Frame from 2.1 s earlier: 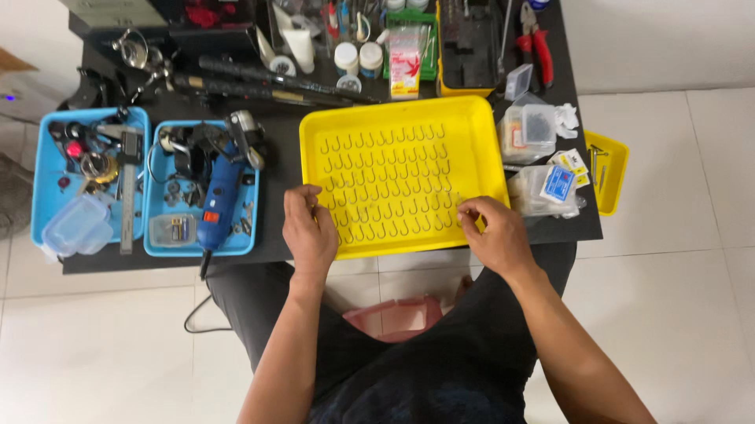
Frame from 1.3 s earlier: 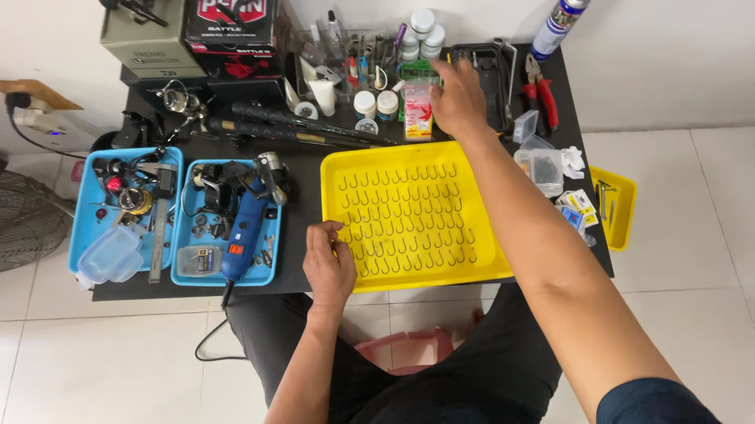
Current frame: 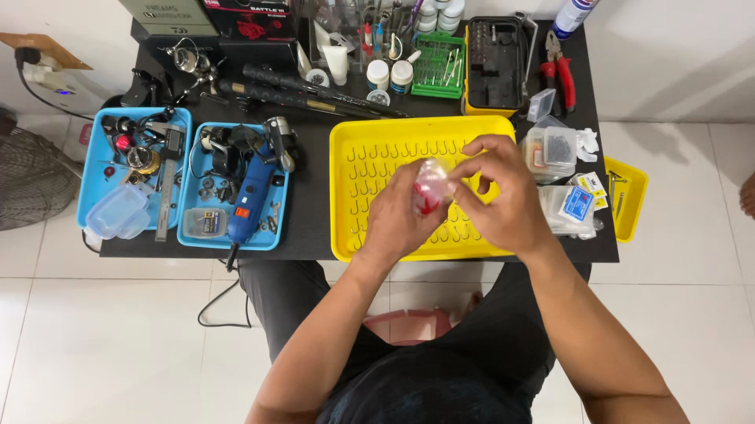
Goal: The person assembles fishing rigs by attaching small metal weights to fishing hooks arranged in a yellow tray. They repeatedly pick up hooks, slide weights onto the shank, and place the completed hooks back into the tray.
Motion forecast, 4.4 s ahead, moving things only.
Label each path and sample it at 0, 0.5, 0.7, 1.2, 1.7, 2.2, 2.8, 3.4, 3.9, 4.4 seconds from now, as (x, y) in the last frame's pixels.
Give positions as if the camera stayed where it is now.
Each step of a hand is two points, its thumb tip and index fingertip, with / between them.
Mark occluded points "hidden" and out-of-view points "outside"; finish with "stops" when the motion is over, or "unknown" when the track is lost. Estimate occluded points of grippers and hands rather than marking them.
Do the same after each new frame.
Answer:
plastic packet with red and yellow label: (431, 188) (426, 229) (422, 229) (420, 223) (420, 230) (420, 223) (432, 229) (448, 84) (451, 89) (454, 92)
small clear zip bag: hidden hidden (440, 216) (443, 208) (461, 199) (464, 199) (473, 196) (479, 248) (482, 177) (491, 109)
left hand: (449, 205)/(428, 159) (439, 243)/(434, 201) (434, 244)/(429, 207) (435, 244)/(421, 200) (434, 249)/(418, 204) (433, 243)/(418, 198) (447, 255)/(447, 201) (447, 112)/(439, 73) (445, 110)/(437, 86) (429, 99)/(453, 75)
right hand: (455, 183)/(453, 177) (450, 220)/(447, 210) (443, 224)/(443, 211) (456, 208)/(458, 202) (483, 192)/(488, 163) (490, 191)/(497, 166) (494, 188)/(483, 164) (498, 243)/(487, 228) (496, 170)/(492, 156) (494, 109)/(505, 87)

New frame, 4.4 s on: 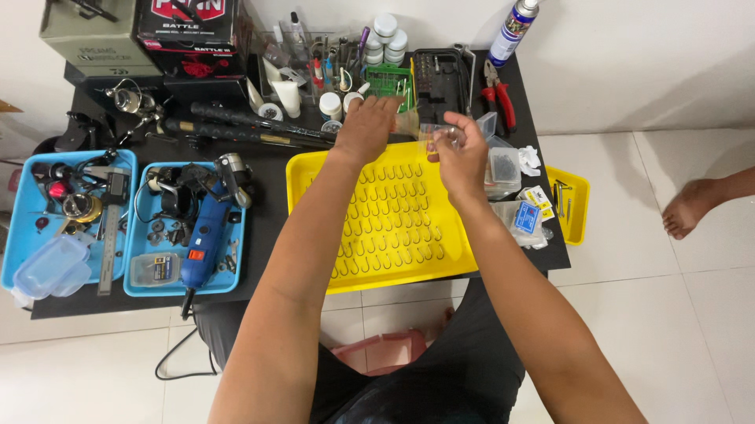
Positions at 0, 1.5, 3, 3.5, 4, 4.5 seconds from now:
plastic packet with red and yellow label: (403, 121) (380, 134) stops
small clear zip bag: (438, 137) (387, 250) (383, 245) (385, 260) (383, 241) (390, 255)
left hand: (381, 128)/(401, 106) (384, 262)/(384, 256) (396, 266)/(389, 263) (386, 271)/(384, 273) (378, 263)/(379, 264) (391, 272)/(387, 273)
right hand: (440, 136)/(448, 115) (398, 252)/(393, 248) (391, 269)/(397, 266) (395, 270)/(395, 265) (390, 261)/(393, 259) (398, 257)/(403, 256)

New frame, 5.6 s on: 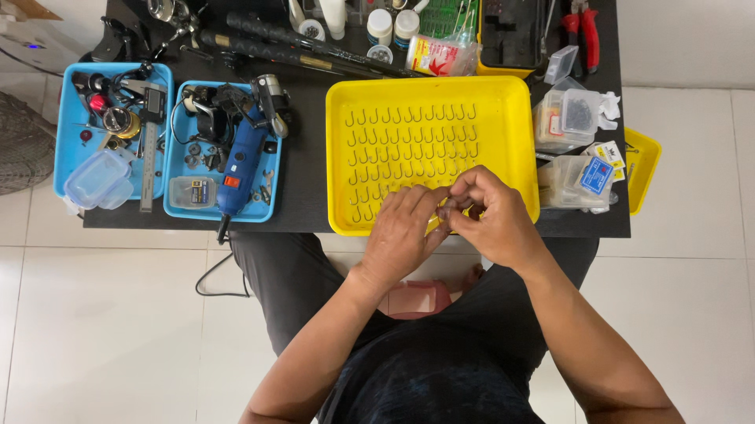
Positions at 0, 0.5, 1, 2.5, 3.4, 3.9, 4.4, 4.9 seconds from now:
small clear zip bag: (444, 212) (427, 213) (431, 214) (423, 207) (425, 200) (428, 193) (427, 194) (410, 209)
dark metal fishing hook: (472, 112) (472, 112) (472, 112) (472, 112) (466, 104) (436, 185) hidden hidden
left hand: (446, 222)/(447, 189) (455, 224)/(447, 189) (451, 233)/(444, 191) (436, 220)/(428, 190) (435, 215)/(420, 184) (443, 204)/(422, 177) (441, 202)/(421, 174) (431, 211)/(407, 184)
right hand: (442, 214)/(455, 194) (446, 204)/(458, 182) (438, 215)/(450, 189) (464, 181)/(464, 168) (469, 103)/(477, 107) (446, 170)/(451, 181) (448, 183)/(453, 195) (471, 103)/(471, 103)

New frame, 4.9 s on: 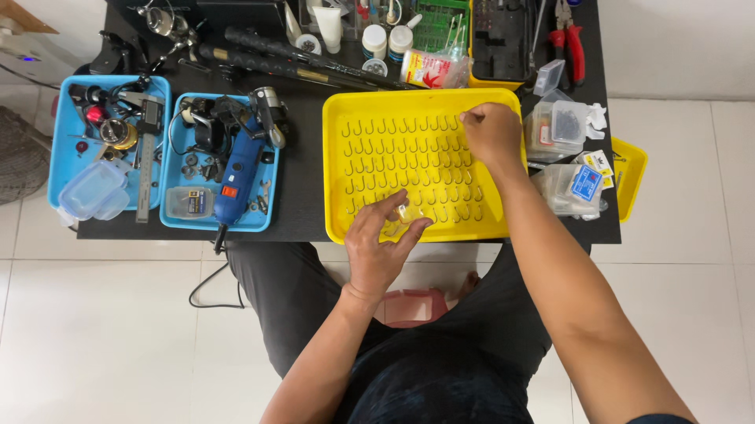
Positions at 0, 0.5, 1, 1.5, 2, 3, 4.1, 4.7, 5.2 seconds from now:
small clear zip bag: (406, 218) (403, 210) (416, 204) (416, 202) (406, 215) (408, 203) (387, 216) (392, 186) (404, 179)
dark metal fishing hook: (453, 122) (444, 116) (424, 188) hidden hidden hidden hidden hidden hidden
dark metal fishing hook: (442, 122) (442, 122) (442, 122) (442, 122) (442, 122) (424, 179) hidden hidden hidden
dark metal fishing hook: (432, 124) (432, 124) (432, 124) (432, 124) (432, 124) (432, 124) (432, 124) (431, 117) (413, 161)
left hand: (426, 220)/(403, 193) (426, 219)/(403, 191) (436, 213)/(414, 186) (435, 206)/(413, 180) (428, 222)/(403, 195) (429, 208)/(405, 183) (409, 219)/(383, 195) (415, 191)/(388, 167) (424, 181)/(402, 158)
right hand: (463, 114)/(463, 115) (453, 115)/(461, 114) (435, 181)/(439, 189) (441, 183)/(440, 198) (454, 113)/(456, 114) (431, 172)/(436, 183) (439, 109)/(446, 113) (435, 116)/(438, 123) (422, 150)/(424, 163)

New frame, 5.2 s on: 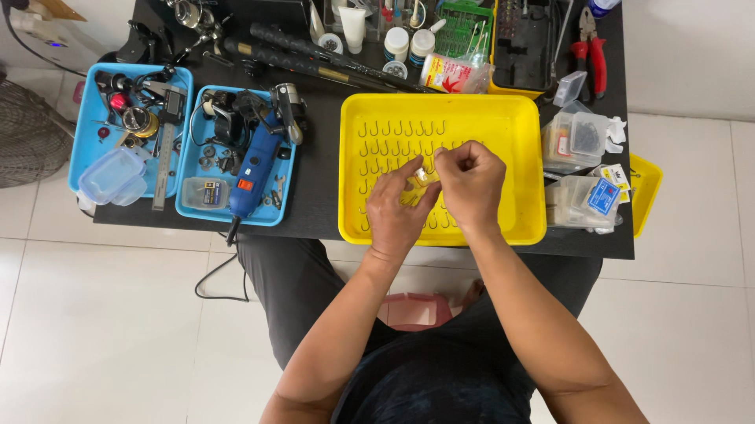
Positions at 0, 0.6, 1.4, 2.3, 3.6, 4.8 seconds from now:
small clear zip bag: (420, 180) (411, 181) (409, 195) (418, 192) (403, 193) (396, 198)
dark metal fishing hook: (440, 127) (440, 127) (437, 123) (431, 179) hidden hidden
dark metal fishing hook: (428, 127) (428, 127) (428, 127) (428, 127) (426, 145) hidden
left hand: (439, 184)/(419, 159) (433, 183)/(408, 159) (428, 202)/(403, 172) (436, 193)/(415, 166) (427, 195)/(402, 170) (417, 199)/(392, 174)
right hand: (440, 152)/(442, 165) (466, 127)/(462, 133) (443, 120)/(448, 121) (439, 173)/(439, 183) (429, 142)/(430, 153) (435, 121)/(436, 123)

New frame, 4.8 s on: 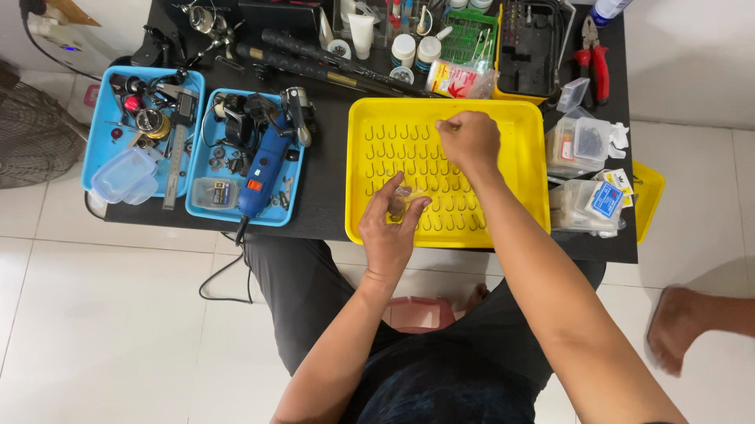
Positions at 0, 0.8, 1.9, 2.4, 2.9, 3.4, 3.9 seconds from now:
small clear zip bag: (403, 200) (401, 192) (415, 191) (407, 199) (402, 194) (416, 188) (408, 199)
dark metal fishing hook: (425, 132) (432, 133) (438, 166) hidden hidden hidden hidden
dark metal fishing hook: (414, 132) (414, 132) (414, 132) (414, 132) (408, 128) (426, 164) hidden
left hand: (424, 201)/(400, 177) (422, 195)/(396, 170) (439, 193)/(413, 167) (432, 200)/(407, 174) (425, 194)/(400, 169) (439, 191)/(415, 166) (432, 201)/(407, 177)
right hand: (442, 125)/(442, 128) (435, 132)/(435, 140) (442, 162)/(442, 170) (421, 121)/(423, 128) (414, 122)/(419, 125) (430, 158)/(432, 167) (444, 137)/(443, 146)

